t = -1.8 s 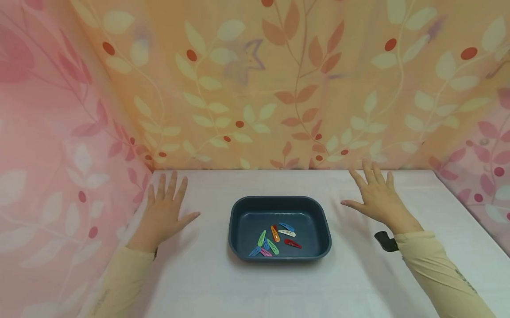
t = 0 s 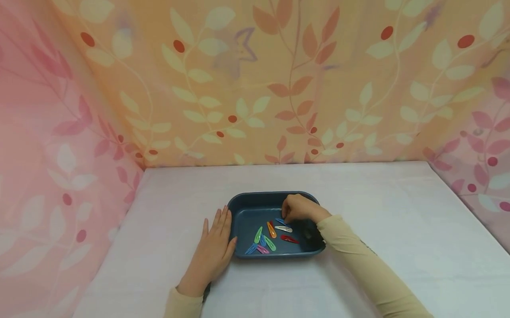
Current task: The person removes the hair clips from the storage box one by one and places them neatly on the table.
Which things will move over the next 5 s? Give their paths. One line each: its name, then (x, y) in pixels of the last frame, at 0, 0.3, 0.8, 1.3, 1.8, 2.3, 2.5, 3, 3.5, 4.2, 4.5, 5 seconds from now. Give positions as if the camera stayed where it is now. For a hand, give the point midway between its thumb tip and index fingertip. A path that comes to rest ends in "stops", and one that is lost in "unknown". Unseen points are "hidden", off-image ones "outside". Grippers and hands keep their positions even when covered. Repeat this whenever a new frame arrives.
blue hair clip: (281, 222) (281, 222) (282, 219) (283, 216) (288, 211) (299, 207) (302, 206) (311, 204) (321, 202) (330, 202) (330, 207) (329, 213)
right hand: (284, 221) (283, 223) (285, 222) (286, 218) (291, 213) (300, 211) (304, 210) (313, 208) (323, 205) (332, 205) (333, 209) (331, 215)

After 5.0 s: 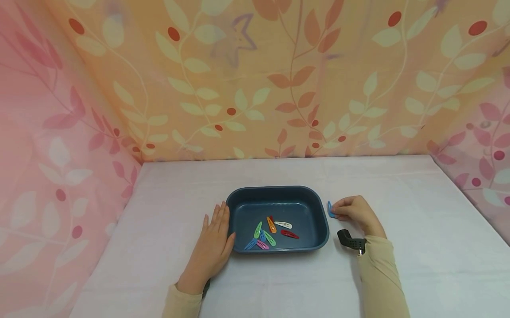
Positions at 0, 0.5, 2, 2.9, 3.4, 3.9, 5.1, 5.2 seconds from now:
right hand: (332, 211) (332, 213) (336, 208) (324, 202) (313, 202) (294, 205) (283, 220) (283, 221)

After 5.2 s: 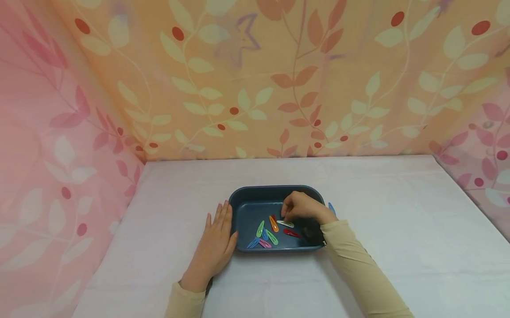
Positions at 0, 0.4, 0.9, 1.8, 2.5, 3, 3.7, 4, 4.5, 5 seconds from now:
white hair clip: (286, 223) (286, 223) (286, 223) (286, 223) (285, 223) (284, 220) (286, 214) (289, 212) (296, 208) (302, 206)
right hand: (285, 220) (286, 222) (286, 223) (286, 225) (286, 225) (286, 222) (288, 216) (291, 214) (298, 211) (303, 210)

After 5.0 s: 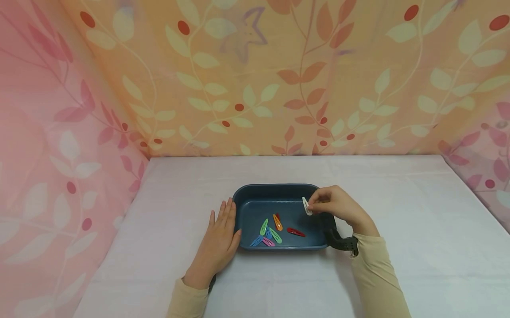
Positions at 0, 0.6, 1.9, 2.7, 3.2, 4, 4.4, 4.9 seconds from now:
white hair clip: (307, 206) (322, 201) (337, 201) (342, 205) (343, 209) stops
right hand: (308, 209) (322, 205) (340, 204) (346, 208) (345, 211) (344, 213) (345, 213) (346, 210)

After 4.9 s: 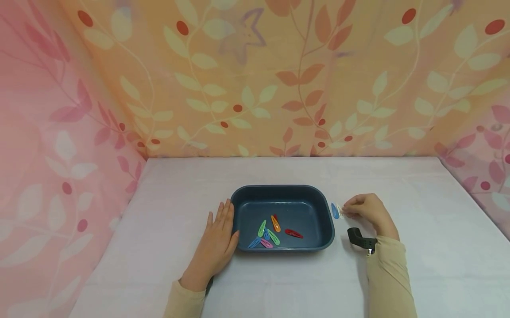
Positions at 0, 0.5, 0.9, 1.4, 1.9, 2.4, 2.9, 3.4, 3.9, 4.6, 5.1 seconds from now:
blue hair clip: (255, 243) (255, 243) (255, 243) (255, 243) (255, 243) (255, 243) (253, 243) (263, 231) (268, 227) (270, 228) (270, 230)
right hand: (344, 211) (339, 203) (332, 203) (306, 210) (272, 227) (258, 235) (255, 243) (263, 228) (269, 220) (276, 225) (267, 226)

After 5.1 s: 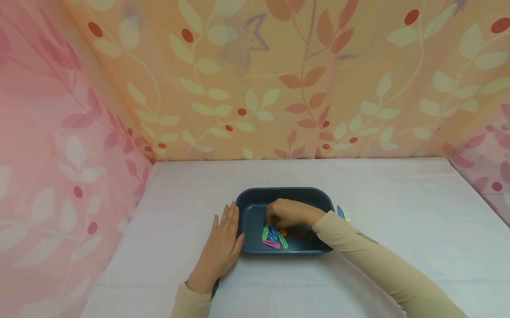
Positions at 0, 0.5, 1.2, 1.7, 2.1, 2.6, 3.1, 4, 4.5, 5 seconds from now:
blue hair clip: (274, 232) (273, 234) (275, 233) (277, 230) (281, 227) (286, 221) (296, 211) (311, 202) (323, 196) (335, 193)
right hand: (271, 228) (273, 231) (279, 232) (283, 230) (287, 227) (291, 223) (302, 215) (315, 208) (328, 202) (339, 199)

